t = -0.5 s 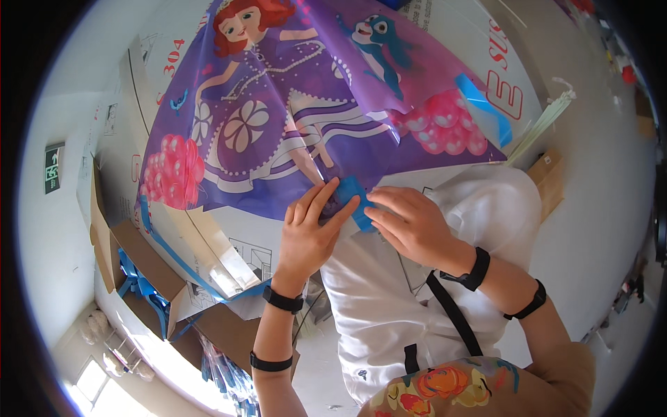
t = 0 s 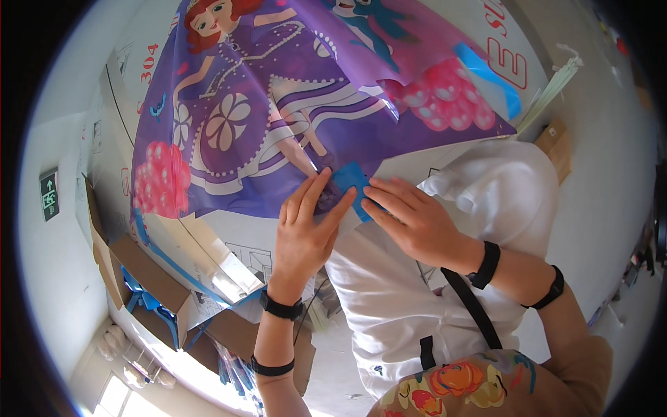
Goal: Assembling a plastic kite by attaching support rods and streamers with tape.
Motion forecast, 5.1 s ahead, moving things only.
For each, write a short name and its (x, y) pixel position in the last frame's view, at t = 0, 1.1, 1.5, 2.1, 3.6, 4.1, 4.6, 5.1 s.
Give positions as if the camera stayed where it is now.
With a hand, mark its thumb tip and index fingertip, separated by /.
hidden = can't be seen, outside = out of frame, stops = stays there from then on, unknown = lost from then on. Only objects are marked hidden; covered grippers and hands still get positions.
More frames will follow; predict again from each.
blue plastic streamer: (353, 185) (354, 185) (350, 183) (349, 184) (329, 186) (334, 188) (340, 183) (341, 186)
piece of clear tape: hidden hidden hidden hidden hidden outside (368, 43) (331, 192)
left hand: (331, 220)/(353, 192) (337, 220)/(352, 194) (334, 220)/(351, 195) (327, 222)/(349, 195) outside outside (370, 46)/(365, 34) (330, 214)/(326, 183)
right hand: (386, 221)/(373, 201) (386, 226)/(374, 204) (383, 226)/(366, 205) (381, 227)/(365, 205) (346, 234)/(343, 213) (354, 234)/(350, 213) (364, 227)/(356, 206) (369, 229)/(360, 209)

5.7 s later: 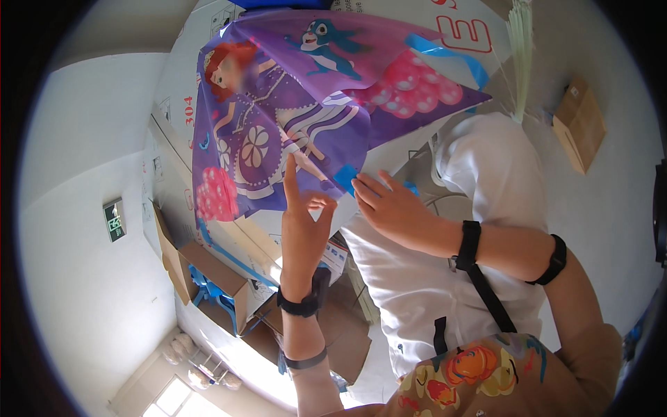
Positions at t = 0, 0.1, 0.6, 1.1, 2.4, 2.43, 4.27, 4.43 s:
blue plastic streamer: (347, 178) (347, 178) (347, 182) hidden (345, 176) (347, 177) (349, 191) (349, 191)
piece of clear tape: (329, 201) (328, 183) hidden hidden hidden hidden hidden hidden
piece of clear tape: hidden hidden hidden hidden hidden hidden outside (313, 20)
left hand: (334, 201)/(297, 158) (325, 190)/(302, 140) (320, 169)/(356, 121) (328, 166)/(368, 121) (344, 200)/(337, 166) (344, 200)/(338, 166) outside (313, 18)/(311, 21)

